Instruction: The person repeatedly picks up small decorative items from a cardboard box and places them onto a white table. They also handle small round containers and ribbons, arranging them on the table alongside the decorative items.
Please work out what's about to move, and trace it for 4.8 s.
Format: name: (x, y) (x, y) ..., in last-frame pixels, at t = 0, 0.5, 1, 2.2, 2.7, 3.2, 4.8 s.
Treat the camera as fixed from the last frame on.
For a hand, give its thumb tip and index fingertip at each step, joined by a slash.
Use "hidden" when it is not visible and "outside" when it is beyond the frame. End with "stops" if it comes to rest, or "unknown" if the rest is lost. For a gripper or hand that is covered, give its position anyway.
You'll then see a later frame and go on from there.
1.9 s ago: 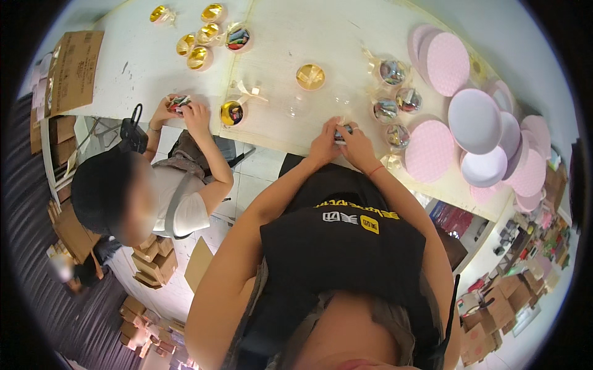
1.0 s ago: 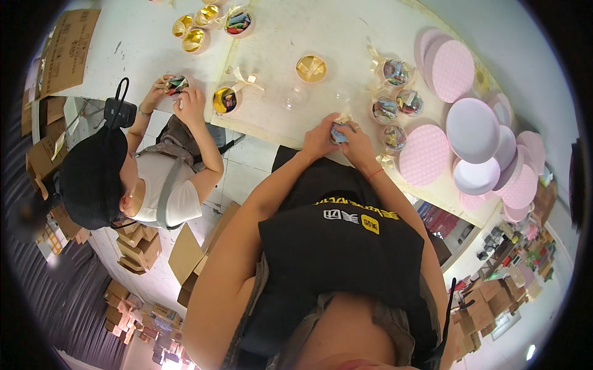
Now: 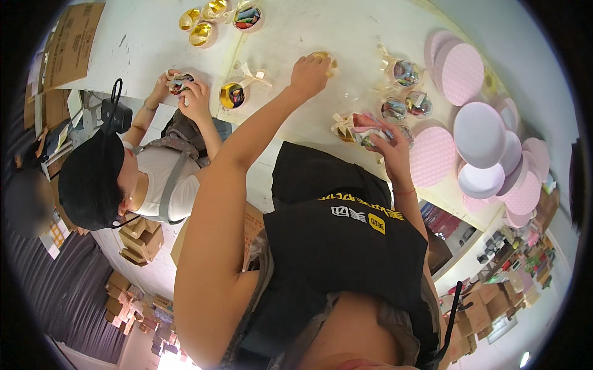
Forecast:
bunch of wrapped candies: (372, 131) (345, 92) (350, 88) (367, 97) (354, 96) (350, 90) (348, 88)
pink round box with gold lining: (323, 65) (333, 71) (332, 73) (337, 71) (336, 71) (338, 77) (346, 89)
left hand: (325, 74)/(324, 66) (332, 76)/(329, 70) (267, 98)/(242, 87) (339, 81)/(335, 73) (328, 75)/(334, 69) (328, 79)/(328, 68) (333, 87)/(332, 77)
right hand: (372, 136)/(375, 118) (347, 96)/(347, 82) (353, 93)/(353, 79) (366, 103)/(368, 88) (356, 101)/(354, 88) (354, 94)/(350, 81) (346, 96)/(351, 82)

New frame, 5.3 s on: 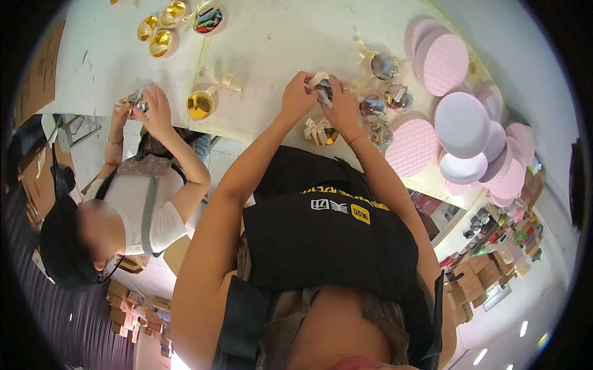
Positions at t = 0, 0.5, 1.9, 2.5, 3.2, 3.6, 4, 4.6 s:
gold round tin with ribbon: (324, 133) (324, 133) (323, 131) (412, 168) (427, 174) stops
bunch of wrapped candies: (323, 91) (326, 86) (331, 81) (239, 52) (232, 53) stops
pink round box with gold lining: (322, 91) (325, 88) (329, 82) (238, 52) (232, 54) stops
clear plastic dome lid: hidden hidden hidden hidden (349, 88) (308, 78) hidden hidden
left hand: (315, 89)/(312, 78) (320, 88)/(311, 77) (335, 92)/(337, 82) (257, 54)/(248, 34) (366, 92)/(352, 72) (317, 85)/(304, 68) (241, 92)/(227, 82) (179, 38)/(145, 46)
right hand: (326, 101)/(330, 78) (332, 102)/(333, 91) (330, 134)/(333, 125) (412, 171)/(415, 168) (385, 137)/(391, 127) (365, 117)/(358, 101) stops

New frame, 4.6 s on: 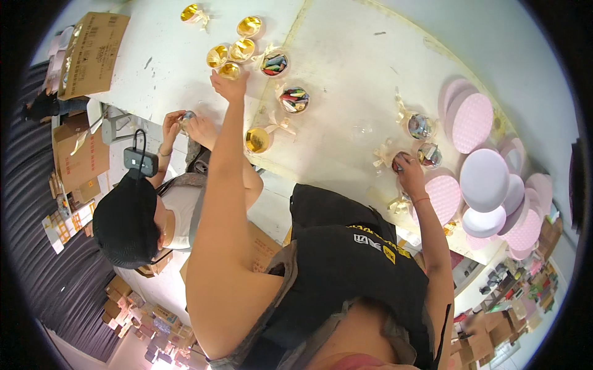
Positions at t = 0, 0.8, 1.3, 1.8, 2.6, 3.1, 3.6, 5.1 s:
gold round tin with ribbon: (401, 163) (387, 165) stops
bunch of wrapped candies: (400, 162) (400, 174) (385, 189) (383, 199) (354, 178) (355, 178) (351, 177) (350, 165)
pink round box with gold lining: (230, 71) (344, 163) (348, 161) (351, 166) (350, 178) (352, 179) (351, 179) (348, 166)
left hand: (247, 72)/(214, 71) (345, 173)/(337, 147) (343, 161)/(346, 155) (347, 164)/(351, 158) (341, 165)/(341, 161) (345, 170)/(340, 164) (345, 179)/(342, 167) (349, 175)/(353, 153)
right hand: (401, 171)/(395, 160) (400, 181)/(402, 167) (383, 194)/(388, 176) (381, 203)/(386, 187) (355, 184)/(357, 172) (355, 181)/(356, 172) (349, 186)/(356, 171) (398, 190)/(414, 173)

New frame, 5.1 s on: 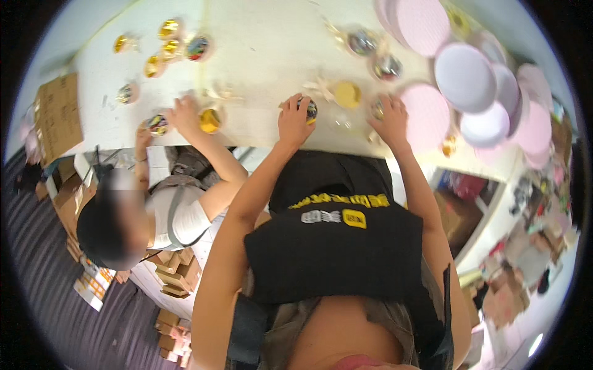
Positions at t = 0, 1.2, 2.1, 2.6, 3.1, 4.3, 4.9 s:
bunch of wrapped candies: (308, 110) (216, 71) stops
pink round box with gold lining: (306, 111) (217, 72) stops
bunch of wrapped candies: (380, 108) (380, 109) (372, 107) (377, 105) (348, 109) (368, 130) (339, 144)
pink round box with gold lining: (170, 50) (170, 50) (170, 50) (170, 50) (170, 50) (303, 118) (300, 114)
clear plastic dome lid: (381, 106) (458, 154) (458, 154) hidden hidden hidden hidden
left hand: (312, 121)/(307, 96) (371, 125)/(385, 100) (369, 118)/(367, 94) (378, 121)/(371, 95) (212, 77)/(202, 71) (286, 133)/(292, 125) (296, 115)/(297, 111)
right hand: (372, 119)/(381, 95) (454, 152)/(462, 163) (369, 115)/(371, 99) (381, 114)/(381, 107) (354, 111)/(354, 102) (372, 132)/(374, 122) (343, 146)/(341, 135)

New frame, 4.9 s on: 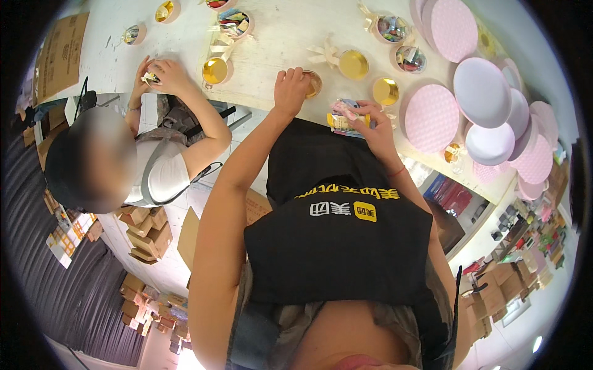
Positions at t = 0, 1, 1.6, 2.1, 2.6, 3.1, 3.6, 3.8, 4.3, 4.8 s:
bunch of wrapped candies: (348, 118) (321, 101) (320, 100) (318, 99) (320, 95) (320, 94) (321, 97) (324, 93) (333, 97) (331, 96)
pink round box with gold lining: (309, 84) (315, 98) (317, 98) (315, 98) (317, 96) (316, 96) (318, 97) (323, 94) (330, 98) (331, 97)
left hand: (305, 84)/(307, 81) (307, 94)/(302, 90) (313, 98)/(306, 99) (312, 108)/(303, 96) (320, 111)/(308, 93) (317, 104)/(307, 97) (311, 101)/(310, 91) (315, 101)/(312, 93) (325, 104)/(318, 95) (318, 98)/(314, 97)
right hand: (351, 122)/(351, 111) (322, 100)/(323, 97) (323, 96)/(327, 97) (324, 91)/(328, 91) (328, 86)/(331, 83) (332, 83)/(328, 82) (329, 88)/(329, 90) (327, 97)/(330, 89) (332, 108)/(337, 98) (333, 106)/(332, 93)

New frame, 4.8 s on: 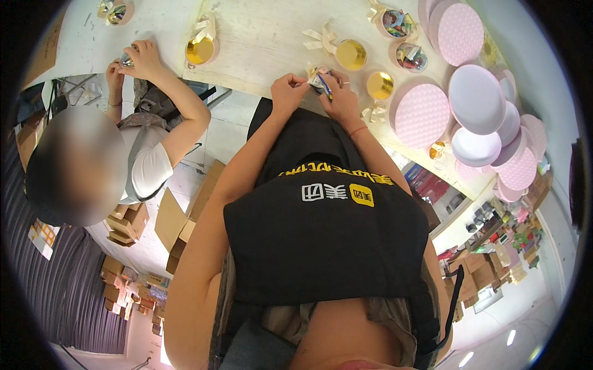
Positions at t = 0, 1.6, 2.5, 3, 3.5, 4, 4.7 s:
bunch of wrapped candies: (322, 83) (325, 77) (325, 74) (328, 73) (320, 73) stops
pink round box with gold lining: (322, 84) (325, 78) (325, 75) (327, 74) (317, 73) stops
clear plastic dome lid: hidden hidden hidden hidden hidden (308, 11) (265, 24)
left hand: (308, 84)/(303, 82) (317, 84)/(320, 74) (318, 88)/(319, 72) (327, 93)/(326, 61) (322, 80)/(324, 68) (322, 87)/(291, 53) (317, 86)/(313, 56)
right hand: (323, 94)/(323, 80) (326, 79)/(329, 73) (326, 95)/(338, 82) (344, 112)/(350, 100) (345, 101)/(360, 81) (301, 19)/(316, 5) (310, 77)/(307, 69)

